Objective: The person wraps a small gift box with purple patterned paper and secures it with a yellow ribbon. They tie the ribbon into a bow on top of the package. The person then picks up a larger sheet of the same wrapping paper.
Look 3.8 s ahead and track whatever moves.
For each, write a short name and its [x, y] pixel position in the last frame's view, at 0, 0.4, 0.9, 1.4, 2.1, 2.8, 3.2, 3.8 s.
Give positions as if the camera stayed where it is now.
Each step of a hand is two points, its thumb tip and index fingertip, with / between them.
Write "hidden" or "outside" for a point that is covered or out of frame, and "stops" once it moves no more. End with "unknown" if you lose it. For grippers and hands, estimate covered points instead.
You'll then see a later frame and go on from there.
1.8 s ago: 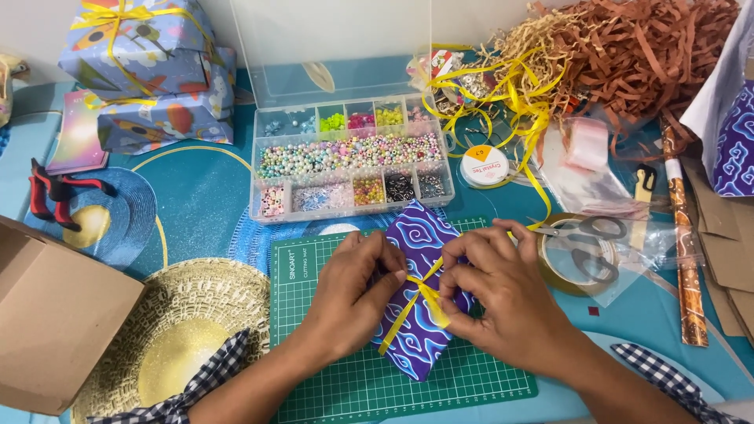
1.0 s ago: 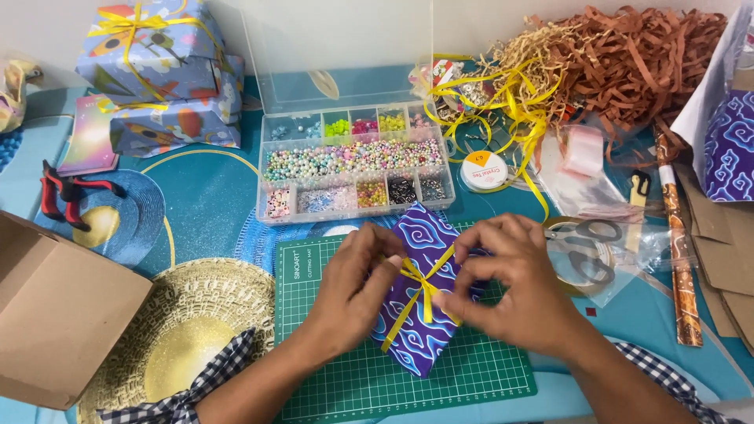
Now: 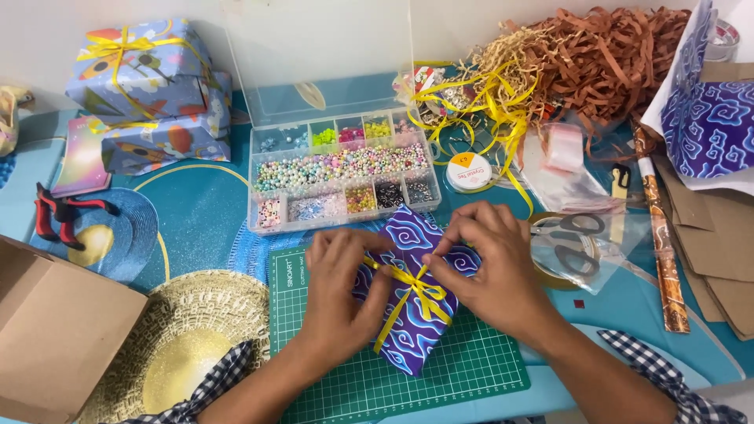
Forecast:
purple gift box with yellow ribbon: [411, 289] [406, 290] [405, 289] [404, 301] stops
left hand: [386, 266]/[388, 253] [422, 297]/[410, 290] [411, 321]/[377, 240] [365, 386]/[387, 235] [386, 319]/[384, 309] [390, 280]/[391, 264] [397, 292]/[396, 282] [388, 292]/[389, 274]
right hand: [427, 260]/[442, 251] [432, 296]/[443, 288] [449, 270]/[442, 238] [464, 361]/[443, 239] [416, 318]/[433, 307] [394, 283]/[397, 279] [415, 286]/[422, 283] [423, 277]/[425, 263]

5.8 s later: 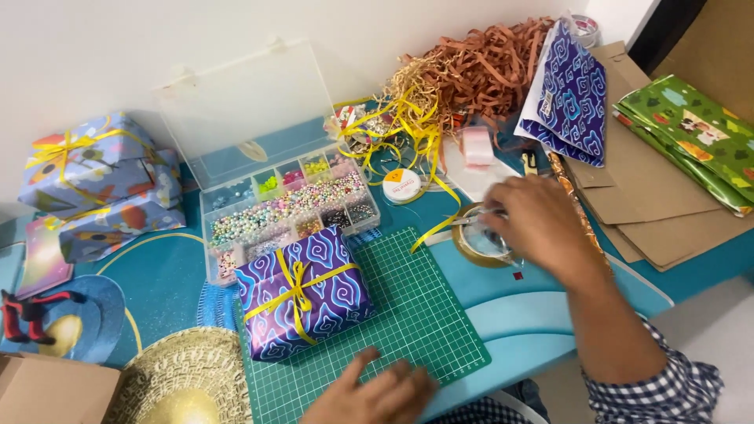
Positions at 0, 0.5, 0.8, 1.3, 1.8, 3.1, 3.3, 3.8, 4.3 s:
purple gift box with yellow ribbon: [303, 293] [303, 293] [303, 293] [303, 293] [317, 295] [291, 295] [282, 306] [246, 329] [242, 330]
purple patterned wrapping paper sheet: [567, 97] [567, 97] [567, 97] [567, 97] [567, 97] [584, 70] [596, 62] [420, 228] [415, 252]
clear plastic bag: [507, 228] [507, 220] [511, 225] [534, 211] [527, 226] stops
left hand: [412, 395]/[437, 381] [447, 252]/[436, 216] [439, 247]/[439, 236] [371, 303]/[391, 253] [288, 259]/[289, 254] [320, 346]/[291, 244] [312, 352]/[284, 247] [274, 373]/[249, 254] [338, 293]/[335, 243]
right hand: [478, 221]/[488, 211] [510, 237]/[508, 221] [502, 249]/[507, 228] [549, 225]/[558, 188] [378, 353]/[359, 231] [583, 130]/[571, 112] [649, 109]/[646, 70] [496, 259]/[480, 241] [488, 259]/[474, 250]

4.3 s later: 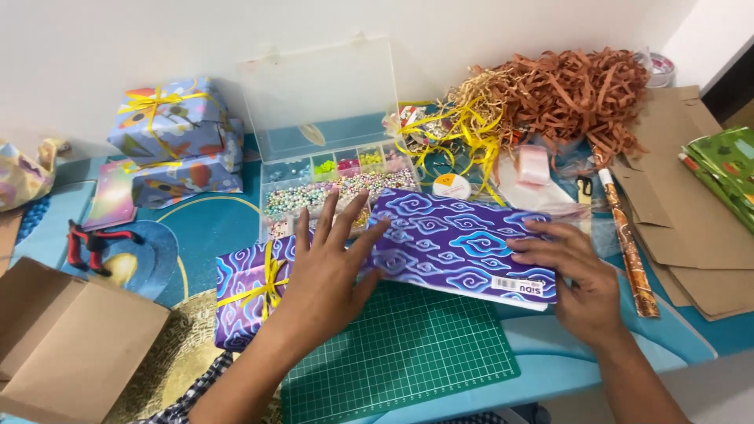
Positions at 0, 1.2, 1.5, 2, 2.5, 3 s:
purple patterned wrapping paper sheet: [462, 245] [434, 225] [436, 229] [441, 229] [445, 222] [465, 228]
left hand: [380, 270]/[387, 222] [319, 170]/[328, 173] [310, 169]/[315, 169] [315, 169]/[315, 178] [313, 178]/[317, 179] [367, 211]/[354, 164]
right hand: [532, 266]/[520, 254] [517, 289]/[546, 253] [546, 281]/[557, 273] [560, 266]/[570, 251] [569, 248]/[587, 252] [575, 211]/[590, 191]

